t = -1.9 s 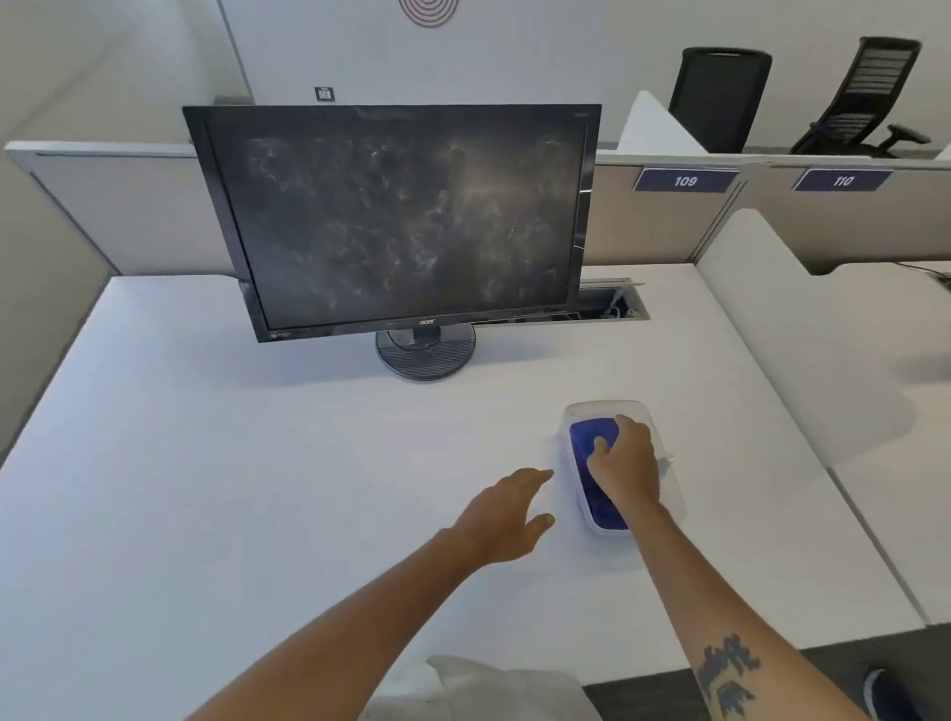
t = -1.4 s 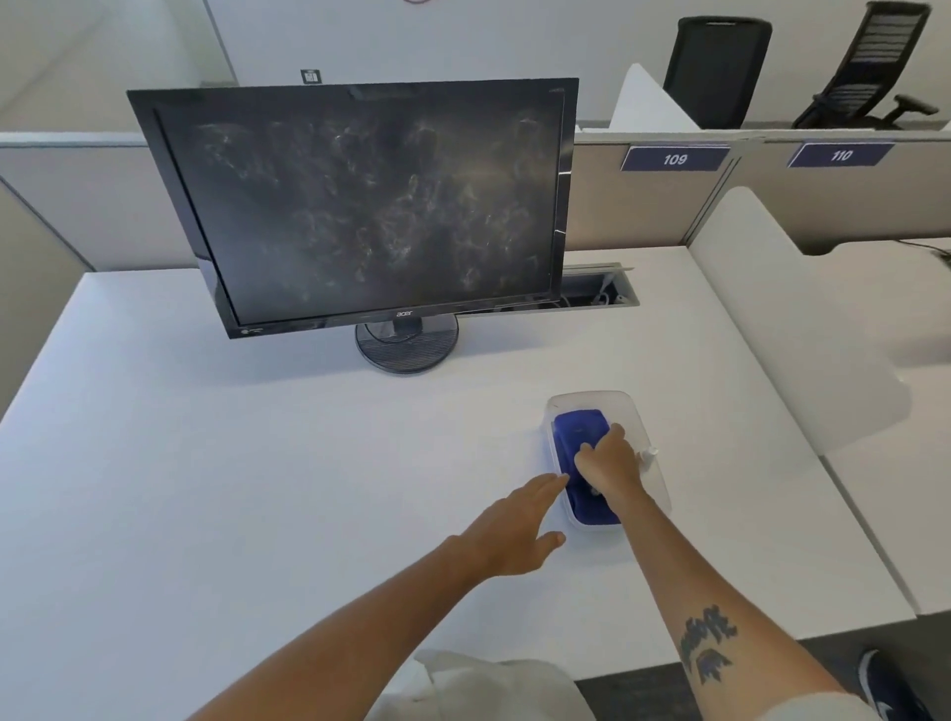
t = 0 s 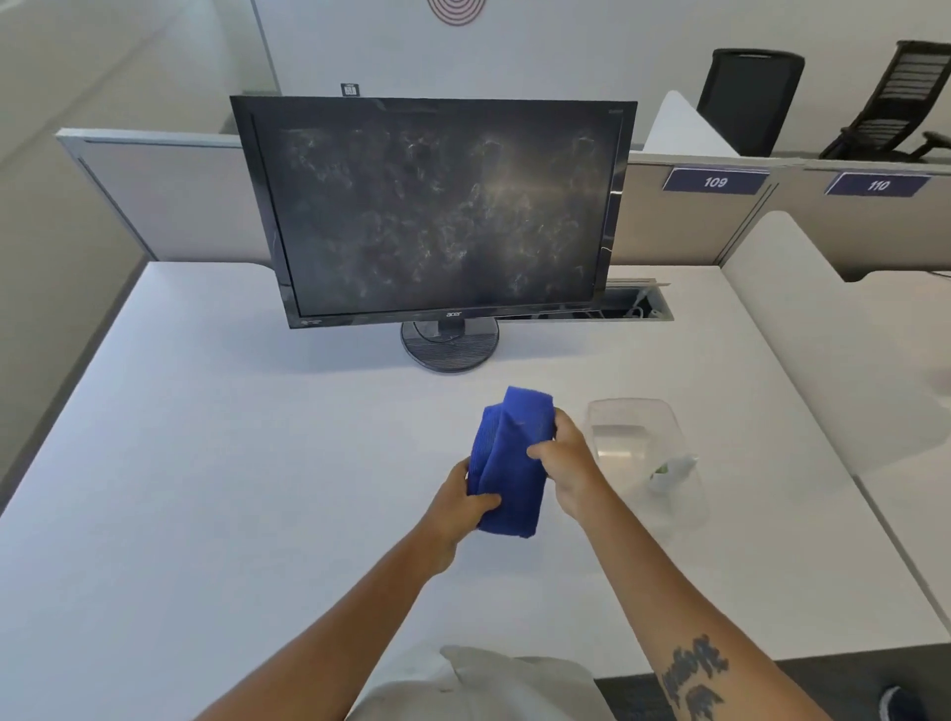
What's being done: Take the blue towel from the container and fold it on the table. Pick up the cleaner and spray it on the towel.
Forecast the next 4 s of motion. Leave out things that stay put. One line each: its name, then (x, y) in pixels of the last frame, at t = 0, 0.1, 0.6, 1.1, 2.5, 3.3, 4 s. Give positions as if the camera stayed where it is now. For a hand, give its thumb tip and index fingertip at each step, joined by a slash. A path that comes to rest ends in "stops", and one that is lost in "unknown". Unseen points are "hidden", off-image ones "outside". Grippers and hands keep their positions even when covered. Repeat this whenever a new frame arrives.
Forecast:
blue towel: (511, 461) (501, 481) (499, 492) (508, 489) (497, 487) stops
small white spray bottle: (670, 473) (670, 473) (670, 473) (670, 473) (665, 446) (500, 466) (504, 484)
left hand: (500, 499)/(492, 467) (490, 527)/(490, 491) (483, 558)/(478, 512) (500, 520)/(489, 455) (590, 527)/(579, 462) (497, 498)/(491, 473) (484, 507)/(512, 512)
right hand: (531, 451)/(529, 411) (525, 465)/(520, 423) (521, 478)/(526, 455) (565, 429)/(561, 404) (659, 464)/(668, 445) (487, 447)/(506, 457) (513, 439)/(479, 453)

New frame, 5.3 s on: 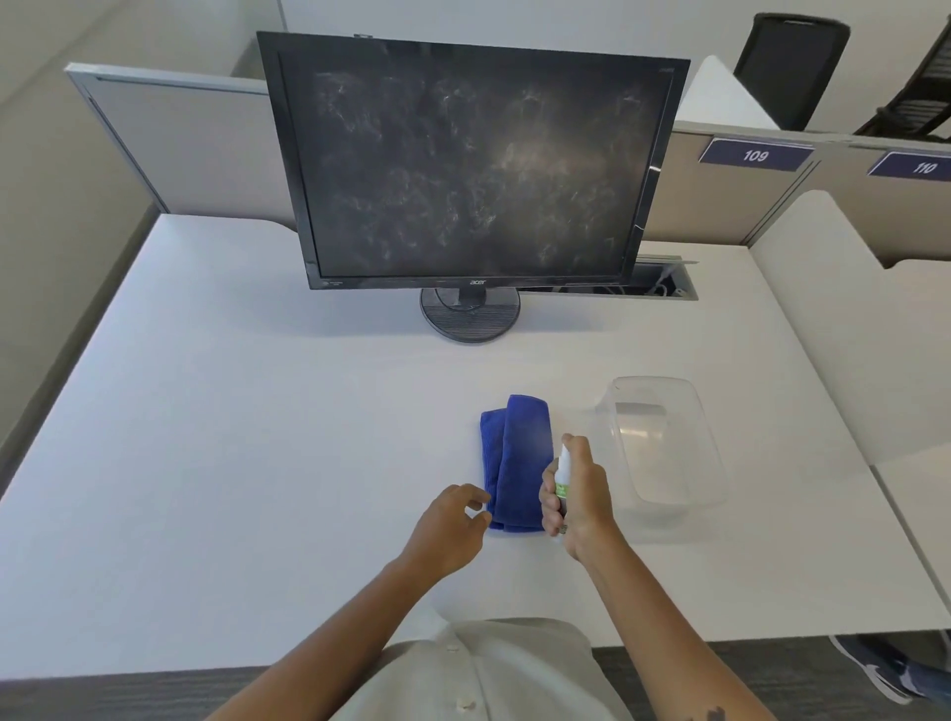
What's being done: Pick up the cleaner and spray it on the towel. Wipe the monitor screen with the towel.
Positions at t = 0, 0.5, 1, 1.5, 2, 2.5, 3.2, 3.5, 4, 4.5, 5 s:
blue towel: (516, 462) (516, 462) (516, 462) (516, 462) (516, 462) (516, 462) (515, 455) (514, 461) (518, 409) (537, 273) (586, 185)
small white spray bottle: (563, 479) (561, 507) (568, 488) (602, 481) (607, 489) (601, 491) (601, 491) (601, 491) hidden hidden hidden
left hand: (482, 510)/(485, 494) (482, 510)/(484, 495) (518, 498)/(528, 483) (575, 525)/(581, 485) (580, 528)/(591, 491) (562, 512)/(570, 475) (499, 505)/(499, 473) (488, 500)/(496, 469) (497, 431)/(499, 408) (512, 310)/(520, 273) (419, 98)/(425, 60)
right hand: (560, 446)/(556, 486) (557, 475)/(553, 511) (559, 462)/(553, 480) (602, 470)/(601, 475) (591, 494)/(601, 475) (591, 479)/(611, 443) (533, 470)/(553, 444) (523, 462)/(535, 455) (515, 395)/(517, 386) (558, 259)/(532, 264) (622, 175)/(594, 166)

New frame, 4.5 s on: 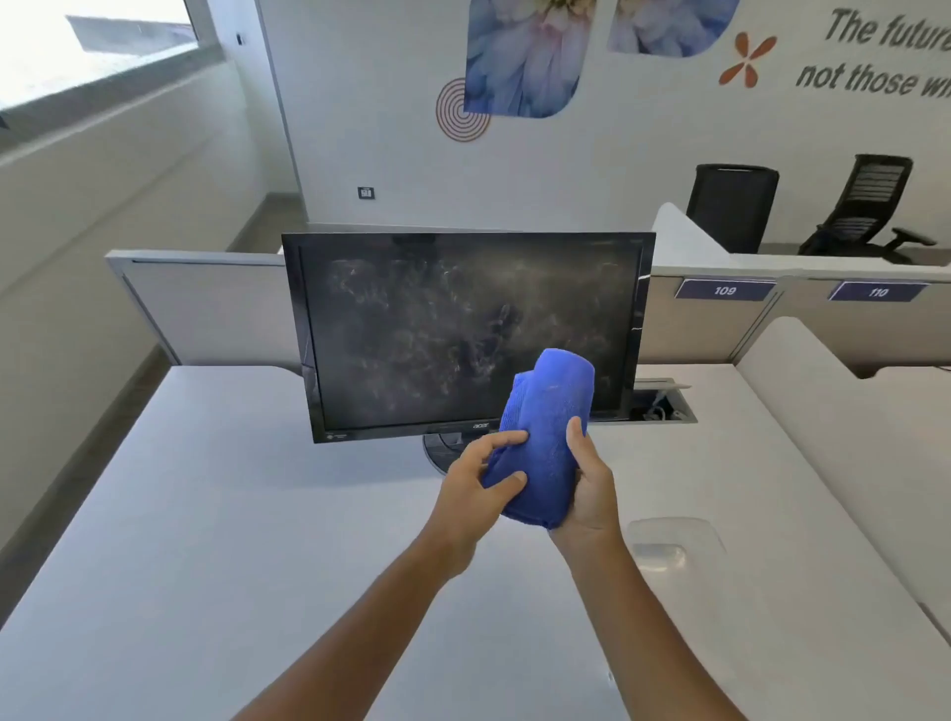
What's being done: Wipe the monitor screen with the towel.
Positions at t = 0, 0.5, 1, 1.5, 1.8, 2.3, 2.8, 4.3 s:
blue towel: (542, 437) (580, 351) (615, 272) (362, 299) (464, 272) (416, 280) (369, 400) (443, 384)
left hand: (520, 474)/(526, 437) (423, 284)/(427, 252) (378, 240)/(407, 232) (383, 207)/(404, 237) (378, 194)/(403, 235) (371, 180)/(406, 238) (373, 175)/(406, 229) (382, 186)/(407, 231)
right hand: (562, 421)/(535, 420) (611, 337)/(584, 327) (597, 282)/(620, 264) (346, 323)/(340, 289) (462, 291)/(462, 258) (396, 298)/(397, 266) (373, 415)/(340, 401) (460, 384)/(422, 374)

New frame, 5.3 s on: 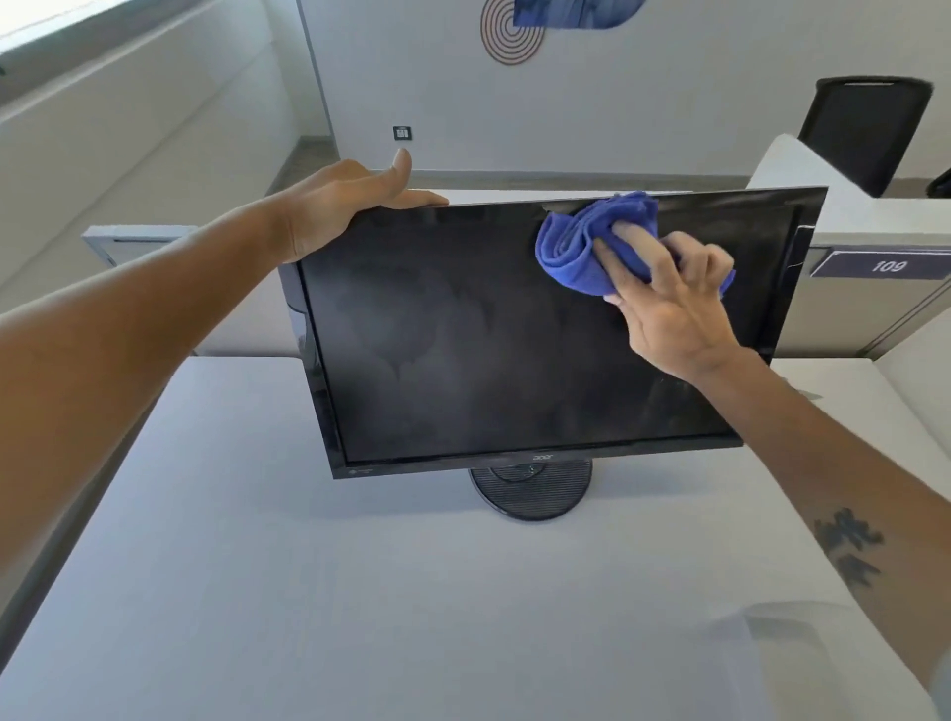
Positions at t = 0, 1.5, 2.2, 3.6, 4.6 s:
blue towel: (617, 250) (558, 266) (677, 390) (753, 330) (413, 262)
right hand: (613, 282)/(609, 237) (539, 306)/(556, 254) (632, 400)/(667, 391) (708, 339)/(759, 324) (410, 300)/(401, 253)

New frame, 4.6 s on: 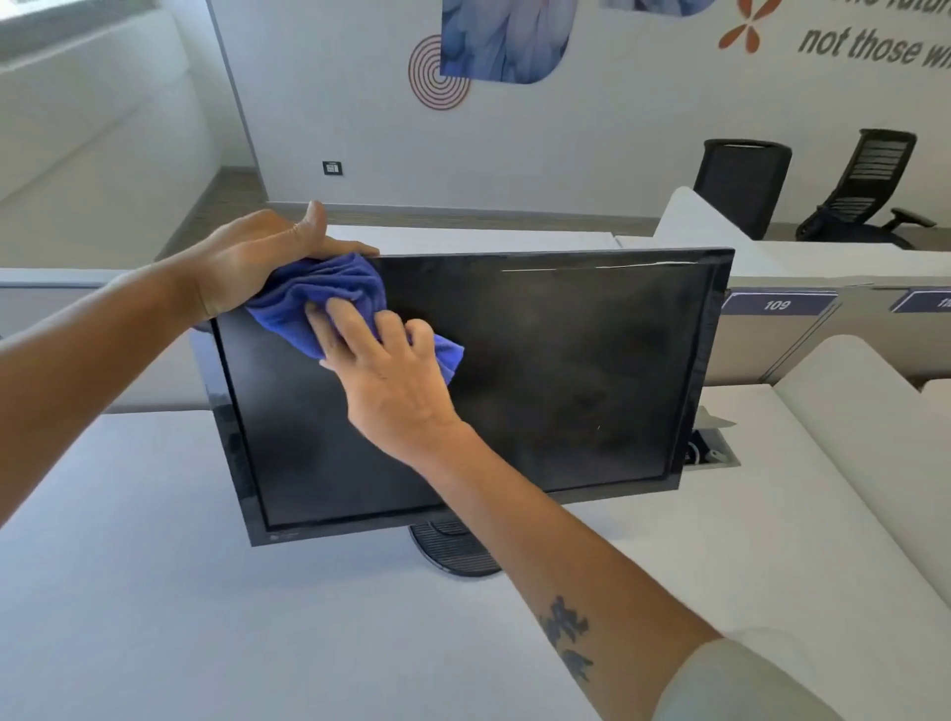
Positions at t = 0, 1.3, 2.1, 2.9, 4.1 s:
blue towel: (339, 312) (661, 487) (453, 509) (289, 536) (313, 519)
left hand: (334, 200)/(373, 260) (347, 213)/(377, 250) (350, 256)/(371, 248) (346, 260)/(365, 249) (343, 260)/(364, 252)
right hand: (337, 352)/(326, 304) (643, 509)/(654, 502) (440, 544)/(437, 534) (278, 563)/(276, 554) (326, 515)/(315, 492)

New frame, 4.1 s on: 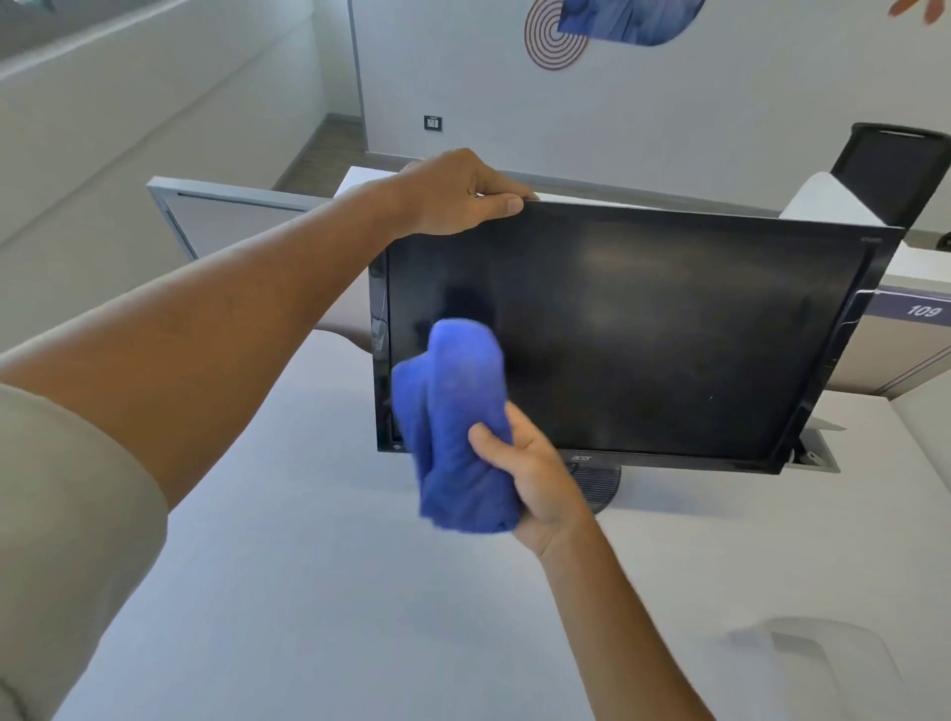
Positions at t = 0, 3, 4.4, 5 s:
blue towel: (456, 427) (401, 313) (491, 363) (755, 340)
left hand: (516, 200)/(528, 196) (519, 109)/(529, 205) stops
right hand: (470, 425)/(458, 405) (419, 356)/(405, 320) (521, 392)/(479, 352) (728, 348)/(779, 338)

